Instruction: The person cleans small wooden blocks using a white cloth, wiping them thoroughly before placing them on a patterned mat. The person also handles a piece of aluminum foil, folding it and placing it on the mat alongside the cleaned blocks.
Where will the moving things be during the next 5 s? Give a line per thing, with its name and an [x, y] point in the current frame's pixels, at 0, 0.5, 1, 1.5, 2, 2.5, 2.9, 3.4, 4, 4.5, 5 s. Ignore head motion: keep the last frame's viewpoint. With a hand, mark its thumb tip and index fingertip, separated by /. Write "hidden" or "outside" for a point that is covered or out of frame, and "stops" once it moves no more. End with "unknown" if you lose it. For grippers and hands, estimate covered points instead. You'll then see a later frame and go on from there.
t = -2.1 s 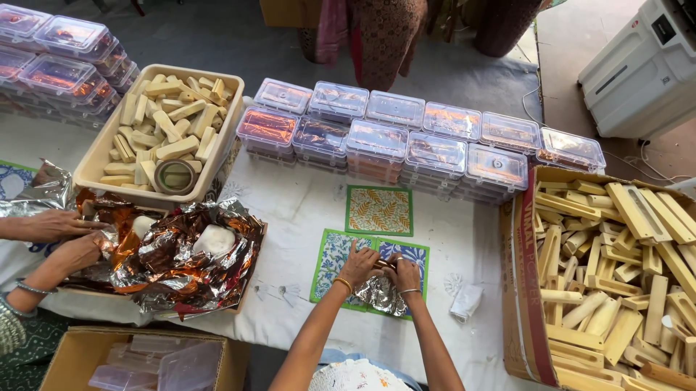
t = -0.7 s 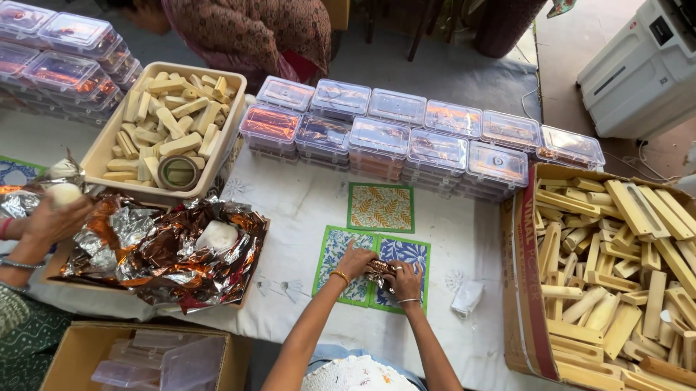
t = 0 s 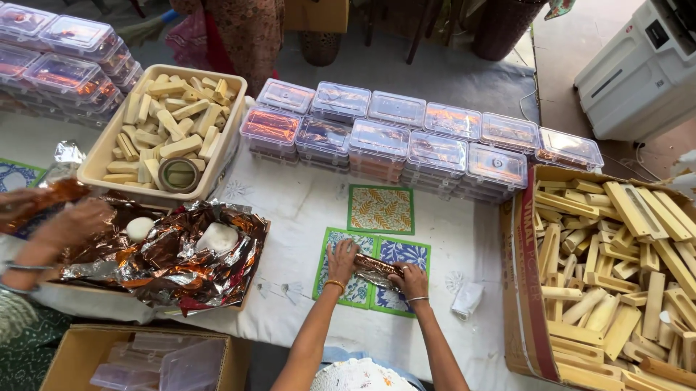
copper and silver foil wrap: [375, 268] [380, 271] [386, 274] [385, 274] [448, 245] [462, 243] [481, 236] stops
grooved wooden block: hidden hidden hidden hidden hidden hidden hidden hidden hidden [614, 220] [440, 250]
grooved wooden block: hidden hidden hidden hidden hidden hidden hidden hidden hidden [665, 199] [522, 235]
left hand: [359, 267]/[358, 248] [371, 272]/[378, 252] [370, 272]/[377, 255] [368, 281]/[375, 242] [372, 283]/[361, 240] [367, 284]/[357, 242] [392, 302]/[369, 256] [396, 304]/[374, 256] [398, 296]/[375, 250] [401, 297]/[376, 250] [429, 260]/[421, 252]
right hand: [388, 274]/[394, 263] [387, 277]/[394, 265] [391, 281]/[397, 271] [392, 283]/[397, 273] [446, 262]/[455, 254] [462, 255]/[473, 247] [543, 236]/[563, 235] [523, 235]/[540, 240] [521, 205]/[544, 212] [596, 209]/[612, 215] [471, 237]/[474, 235]

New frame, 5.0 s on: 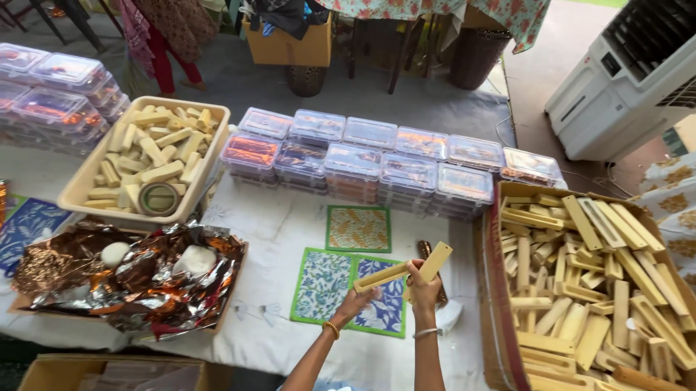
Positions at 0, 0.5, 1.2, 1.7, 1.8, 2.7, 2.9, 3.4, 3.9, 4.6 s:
white cloth: [448, 316] [448, 316] [441, 311] [372, 263] [355, 267] [353, 271] [339, 274] [352, 271] [328, 277] [329, 280]
grooved wooden block: [383, 276] [346, 276] [351, 284] [349, 276] stops
grooved wooden block: [432, 266] [387, 264] [358, 256] stops
left hand: [373, 287]/[368, 278] [329, 281]/[334, 286] [345, 294]/[346, 303] [329, 284]/[330, 282] [327, 282]/[329, 280] [325, 280]/[331, 283] stops
right hand: [409, 263]/[413, 260] [393, 272]/[405, 266] [445, 314]/[450, 308] [382, 273]/[385, 263] [368, 274]/[365, 268] [365, 279]/[361, 273] [346, 281]/[345, 276] [363, 278]/[350, 275] [334, 284]/[333, 281] [335, 286]/[335, 280]

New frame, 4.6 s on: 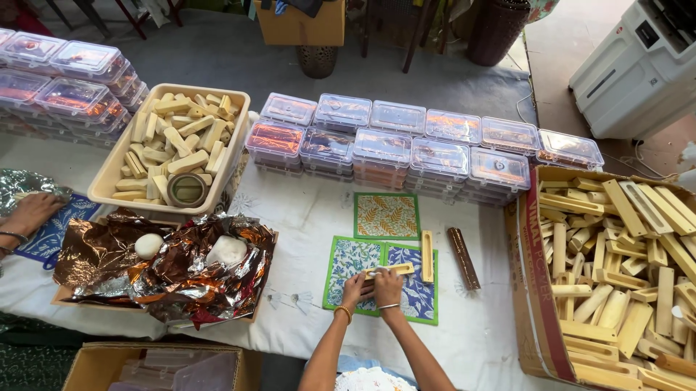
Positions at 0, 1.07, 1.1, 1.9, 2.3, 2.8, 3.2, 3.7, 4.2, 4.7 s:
white cloth: [377, 273] [406, 275] [403, 276] [381, 277] [364, 276] [370, 277] [389, 271] [411, 265] [374, 284] [407, 266]
left hand: [365, 269]/[372, 274] [366, 273]/[372, 276] [366, 273]/[372, 276] [363, 277]/[369, 279] [363, 279]/[370, 281] [366, 278]/[371, 279] [370, 281]/[371, 278] [372, 284]/[373, 280] [363, 274]/[371, 278] [369, 279]/[372, 275]
right hand: [378, 278]/[377, 272] [413, 281]/[406, 272] [414, 282]/[407, 273] [388, 284]/[385, 277] [372, 289]/[365, 272] [382, 285]/[375, 271] [387, 274]/[390, 261] [418, 274]/[413, 261] [368, 302]/[366, 276] [412, 279]/[407, 255]

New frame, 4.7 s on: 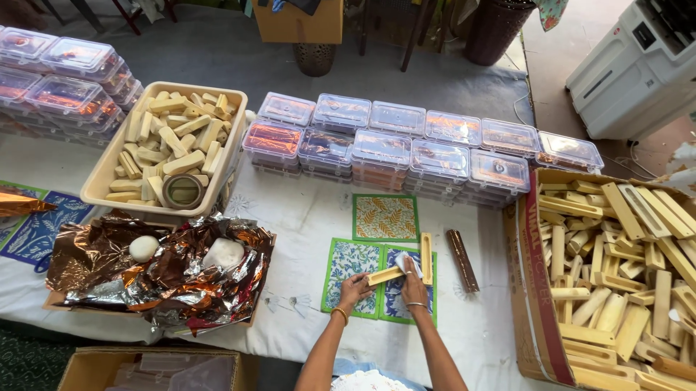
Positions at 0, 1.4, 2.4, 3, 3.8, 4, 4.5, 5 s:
white cloth: [406, 263] [387, 267] [407, 258] [388, 270] [387, 271] [387, 269] [394, 272] [359, 277]
right hand: [410, 276]/[405, 252] [388, 282]/[385, 257] [402, 266]/[405, 248] [388, 282]/[385, 262] [385, 286]/[383, 264] [386, 278]/[389, 261] [393, 285]/[392, 266] [362, 289]/[357, 271]

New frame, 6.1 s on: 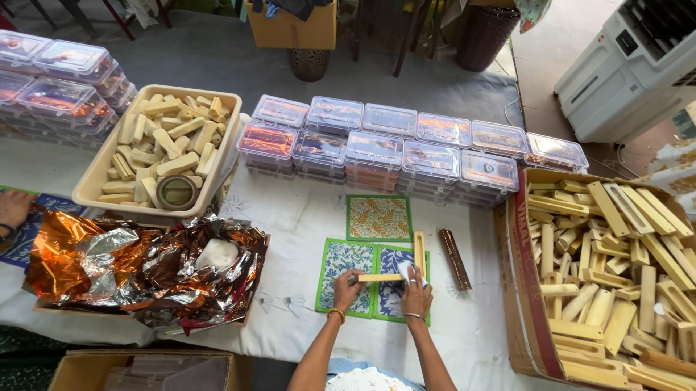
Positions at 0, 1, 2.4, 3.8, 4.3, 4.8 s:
white cloth: [408, 270] [381, 274] [391, 271] [406, 271] [365, 275] [359, 276]
right hand: [406, 283]/[407, 264] [385, 291]/[384, 270] [393, 284]/[386, 263] [405, 279]/[401, 267] [373, 285]/[364, 271] [361, 287]/[353, 270]

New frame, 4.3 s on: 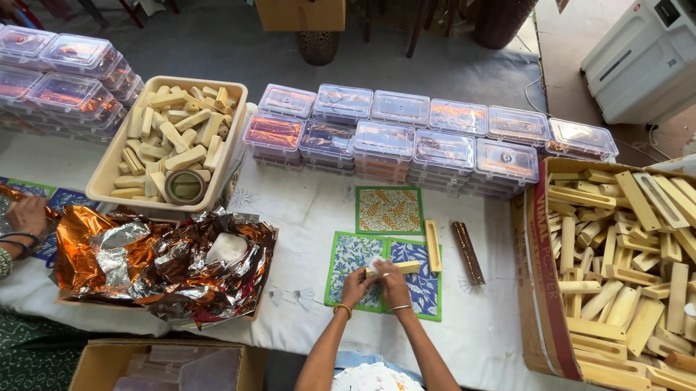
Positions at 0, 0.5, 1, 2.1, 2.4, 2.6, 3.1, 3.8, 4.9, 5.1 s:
white cloth: [375, 266] [369, 267] [413, 264] [389, 271] [372, 280] [376, 279] [377, 278] [375, 276] [403, 277] [377, 274]
right hand: [384, 276]/[374, 262] [372, 278]/[364, 262] [415, 273]/[409, 259] [396, 279]/[395, 266] [383, 282]/[375, 276] [385, 280]/[381, 275] [392, 276]/[389, 270] [389, 278]/[383, 270] [415, 276]/[409, 270] [390, 277]/[384, 269]

